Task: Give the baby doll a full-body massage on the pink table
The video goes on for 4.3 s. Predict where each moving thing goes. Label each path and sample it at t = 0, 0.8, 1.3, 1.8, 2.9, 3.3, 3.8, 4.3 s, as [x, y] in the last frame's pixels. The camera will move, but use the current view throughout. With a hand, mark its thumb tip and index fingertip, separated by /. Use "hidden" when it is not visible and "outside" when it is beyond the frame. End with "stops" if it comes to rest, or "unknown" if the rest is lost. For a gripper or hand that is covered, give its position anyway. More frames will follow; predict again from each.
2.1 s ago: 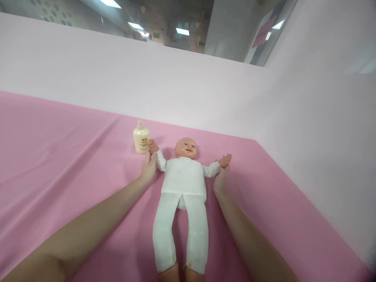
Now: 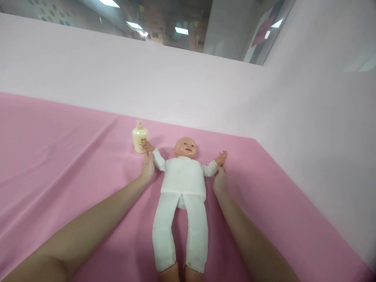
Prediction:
left hand: [150, 151]/[149, 145] [172, 166]/[177, 156] [166, 158]/[167, 150] [149, 153]/[152, 153] [172, 166]/[177, 157] [165, 158]/[165, 151] [148, 153]/[151, 152] [157, 153]/[158, 150]
right hand: [216, 164]/[219, 154] [203, 173]/[195, 159] [210, 168]/[211, 155] unknown

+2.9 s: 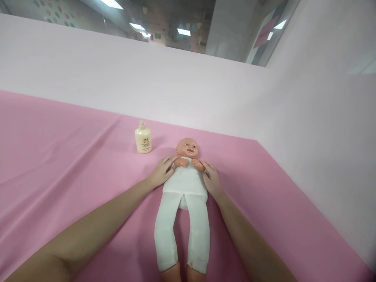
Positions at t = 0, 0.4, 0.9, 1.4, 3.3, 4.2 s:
left hand: [174, 167]/[179, 157] [167, 159]/[167, 152] [150, 153]/[153, 152] [159, 154]/[161, 150] [151, 153]/[155, 152] [174, 166]/[179, 157]
right hand: [205, 173]/[199, 160] [215, 167]/[216, 155] [225, 169]/[229, 161] unknown

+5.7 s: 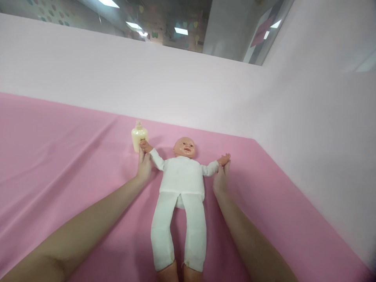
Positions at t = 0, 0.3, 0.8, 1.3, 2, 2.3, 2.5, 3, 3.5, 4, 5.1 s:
left hand: [149, 152]/[143, 141] [163, 159]/[162, 145] [170, 166]/[177, 156] [156, 154]/[154, 144] [147, 153]/[147, 147] [167, 163]/[170, 153] [171, 168]/[178, 158] [168, 163]/[171, 153] [146, 153]/[146, 151] [147, 153]/[147, 149] [170, 165]/[176, 155]
right hand: [220, 163]/[228, 154] [209, 165]/[213, 153] [202, 170]/[199, 156] [218, 165]/[226, 154] [222, 167]/[229, 158] [209, 166]/[211, 152] [201, 172]/[193, 161] [204, 170]/[203, 157] [222, 166]/[226, 160] [222, 167]/[226, 161] [201, 169]/[198, 158]

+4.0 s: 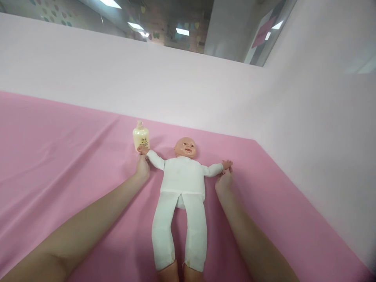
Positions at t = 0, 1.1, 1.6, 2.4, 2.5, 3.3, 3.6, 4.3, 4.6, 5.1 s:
left hand: [148, 153]/[148, 149] [171, 165]/[177, 155] [149, 153]/[151, 151] [162, 157]/[163, 148] [168, 162]/[171, 153] [167, 162]/[171, 154] [154, 153]/[154, 146] [148, 152]/[149, 151] [165, 159]/[166, 150] [171, 168]/[178, 159]
right hand: [223, 168]/[227, 161] [202, 170]/[199, 159] [221, 167]/[229, 159] [212, 166]/[220, 154] [206, 167]/[212, 155] [204, 169]/[207, 156] [219, 167]/[229, 156] [221, 168]/[230, 158] [207, 169]/[210, 155] [201, 176]/[195, 161]

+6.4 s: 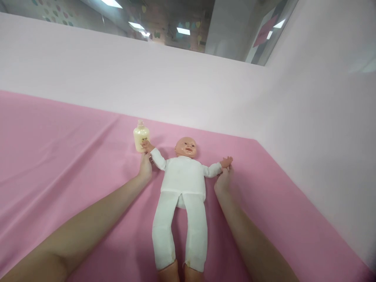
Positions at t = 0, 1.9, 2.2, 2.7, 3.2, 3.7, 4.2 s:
left hand: [151, 152]/[152, 151] [149, 153]/[149, 150] [157, 153]/[157, 145] [171, 167]/[178, 159] [168, 159]/[169, 151] [150, 152]/[152, 150] [150, 152]/[152, 149]
right hand: [221, 168]/[227, 158] [223, 167]/[226, 159] [215, 165]/[220, 154] [202, 174]/[196, 162] [205, 170]/[207, 157] [222, 167]/[224, 158] [222, 166]/[222, 156]

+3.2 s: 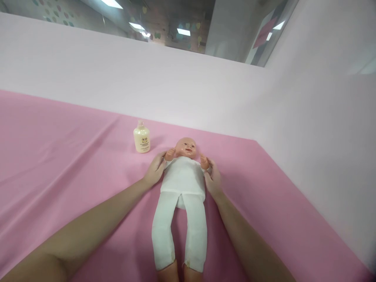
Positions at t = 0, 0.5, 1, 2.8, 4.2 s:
left hand: [168, 159]/[169, 151] [150, 152]/[152, 150] [150, 152]/[152, 149] [149, 153]/[150, 151] [173, 166]/[178, 158]
right hand: [205, 170]/[207, 158] [222, 167]/[224, 159] [222, 166]/[222, 156] unknown

